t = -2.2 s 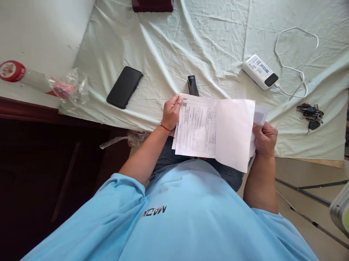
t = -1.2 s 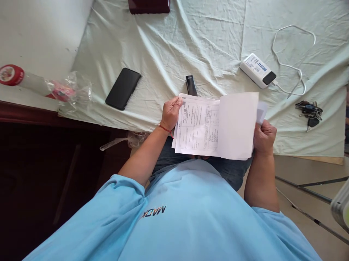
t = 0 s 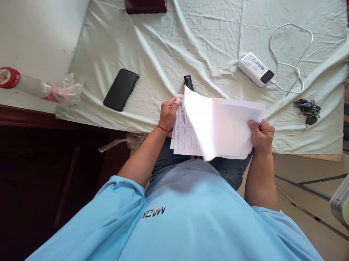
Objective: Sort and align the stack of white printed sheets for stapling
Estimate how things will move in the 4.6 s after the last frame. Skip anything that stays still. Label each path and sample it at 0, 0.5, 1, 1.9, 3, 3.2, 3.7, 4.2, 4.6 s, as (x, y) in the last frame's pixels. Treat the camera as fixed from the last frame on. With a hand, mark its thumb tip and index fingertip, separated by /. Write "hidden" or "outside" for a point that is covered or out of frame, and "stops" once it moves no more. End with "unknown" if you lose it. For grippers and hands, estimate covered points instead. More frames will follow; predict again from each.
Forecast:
stack of white printed sheets: (217, 128) (219, 128) (219, 128) (218, 127) (210, 127) (210, 127) (211, 127) stops
right hand: (249, 121)/(248, 123) (254, 118)/(254, 126) (251, 124)/(251, 126) (255, 123)/(255, 123) (242, 122)/(240, 121) (242, 123)/(240, 122) (245, 122)/(241, 121) (241, 122)/(246, 129) (248, 123)/(249, 125)

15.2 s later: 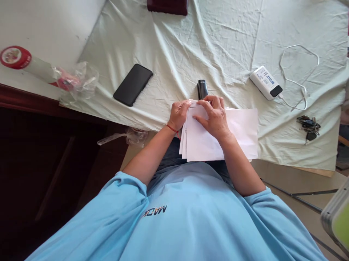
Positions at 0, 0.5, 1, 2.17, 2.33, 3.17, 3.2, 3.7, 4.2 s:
stack of white printed sheets: (219, 133) (221, 135) (220, 134) (227, 126) (233, 115) (237, 106) (235, 104) (230, 130) (227, 139)
left hand: (192, 98)/(186, 111) (194, 98)/(184, 112) (195, 98)/(185, 112) (199, 96)/(191, 108) (198, 77)/(195, 95) unknown
right hand: (194, 115)/(195, 104) (199, 111)/(199, 110) (200, 106)/(200, 108) (259, 125)/(265, 117) (255, 124)/(264, 116) (257, 118)/(261, 113) (257, 118)/(260, 114) (257, 131)/(254, 133) (256, 135)/(253, 137)

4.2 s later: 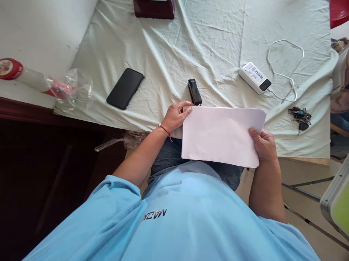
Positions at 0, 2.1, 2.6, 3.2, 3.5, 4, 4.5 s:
stack of white printed sheets: (222, 136) (229, 129) (229, 128) (234, 139) (236, 127) (220, 113) (223, 114)
left hand: (193, 108)/(194, 107) (198, 104)/(202, 94) (196, 104)/(201, 97) (198, 119)/(188, 91) (199, 122)/(197, 125) (191, 106)/(184, 112) (191, 107)/(181, 115)
right hand: (249, 128)/(247, 131) (255, 117)/(258, 122) (256, 116)/(256, 120) (266, 125)/(263, 126) (275, 115)/(271, 116) (248, 115)/(249, 119) (252, 114)/(254, 121)

